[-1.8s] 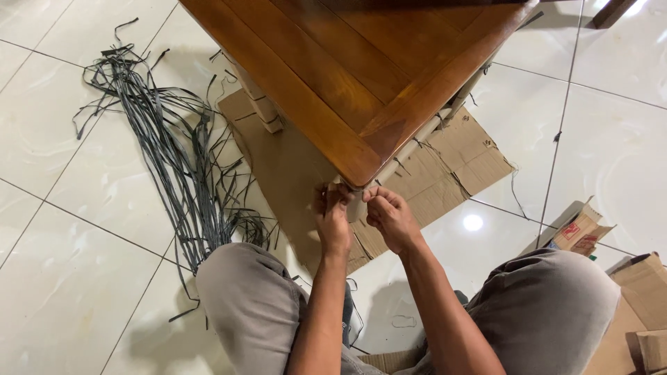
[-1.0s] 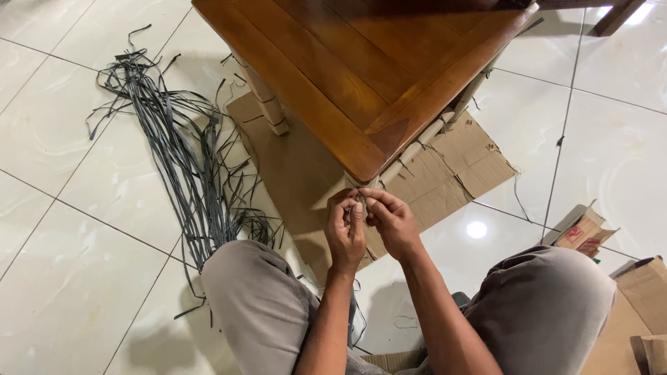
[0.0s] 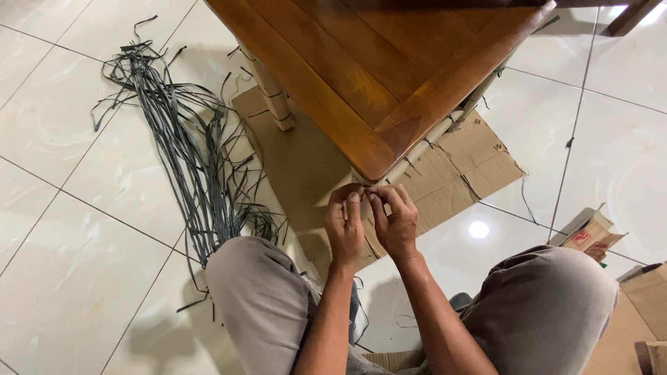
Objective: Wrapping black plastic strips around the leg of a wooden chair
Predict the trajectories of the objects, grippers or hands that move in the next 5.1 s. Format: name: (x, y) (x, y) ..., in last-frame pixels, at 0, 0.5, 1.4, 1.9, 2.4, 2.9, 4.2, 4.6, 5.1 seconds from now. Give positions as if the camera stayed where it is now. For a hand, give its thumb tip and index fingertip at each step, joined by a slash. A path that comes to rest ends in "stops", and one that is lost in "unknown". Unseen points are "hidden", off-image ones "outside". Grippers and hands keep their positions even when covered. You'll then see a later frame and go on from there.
right hand: (372, 193)/(368, 191) (371, 194)/(370, 191) (374, 191)/(371, 190) (371, 194)/(369, 190) (370, 192)/(370, 190) (371, 194)/(366, 189) (373, 189)/(366, 196) (377, 190)/(374, 193) (380, 191)/(384, 191)

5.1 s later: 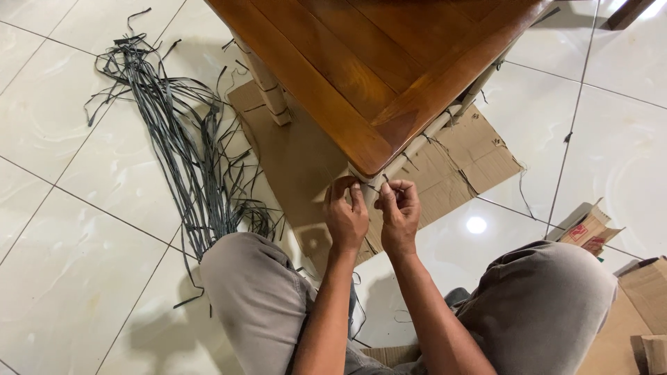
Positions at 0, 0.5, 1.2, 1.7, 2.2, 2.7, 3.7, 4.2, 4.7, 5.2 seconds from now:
thin black plastic strip: hidden hidden hidden hidden hidden hidden (278, 223) (251, 220) (315, 231) (364, 221)
left hand: (357, 185)/(357, 183) (374, 186)/(369, 186) (374, 203)/(368, 204) (365, 227)/(362, 230) (346, 235)/(344, 238) (321, 246)/(318, 245) (275, 223)/(273, 221) (244, 221)/(244, 219) (312, 226)/(311, 228) (362, 270)/(358, 256)
right hand: (386, 186)/(389, 185) (371, 203)/(374, 199) (375, 212)/(377, 212) (368, 235)/(365, 236) (349, 247)/(349, 247) (334, 258)/(339, 255) (340, 258)/(342, 257) (339, 258)/(340, 257) (334, 230)/(329, 232) (362, 217)/(356, 218)

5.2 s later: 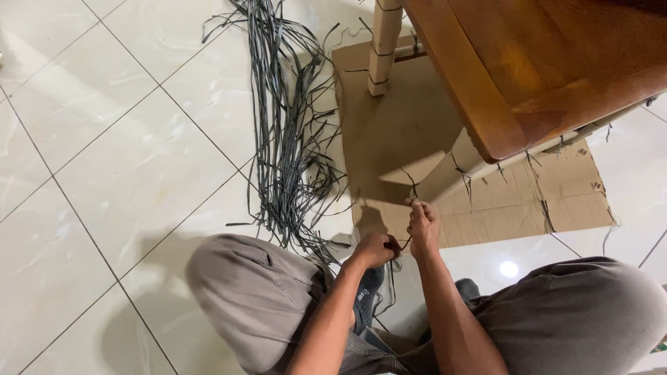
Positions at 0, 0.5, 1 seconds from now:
left hand: (398, 255)/(395, 242) (401, 205)/(402, 206) (396, 192)/(394, 196)
right hand: (414, 202)/(407, 202) (405, 211)/(401, 216) (411, 211)/(411, 217)

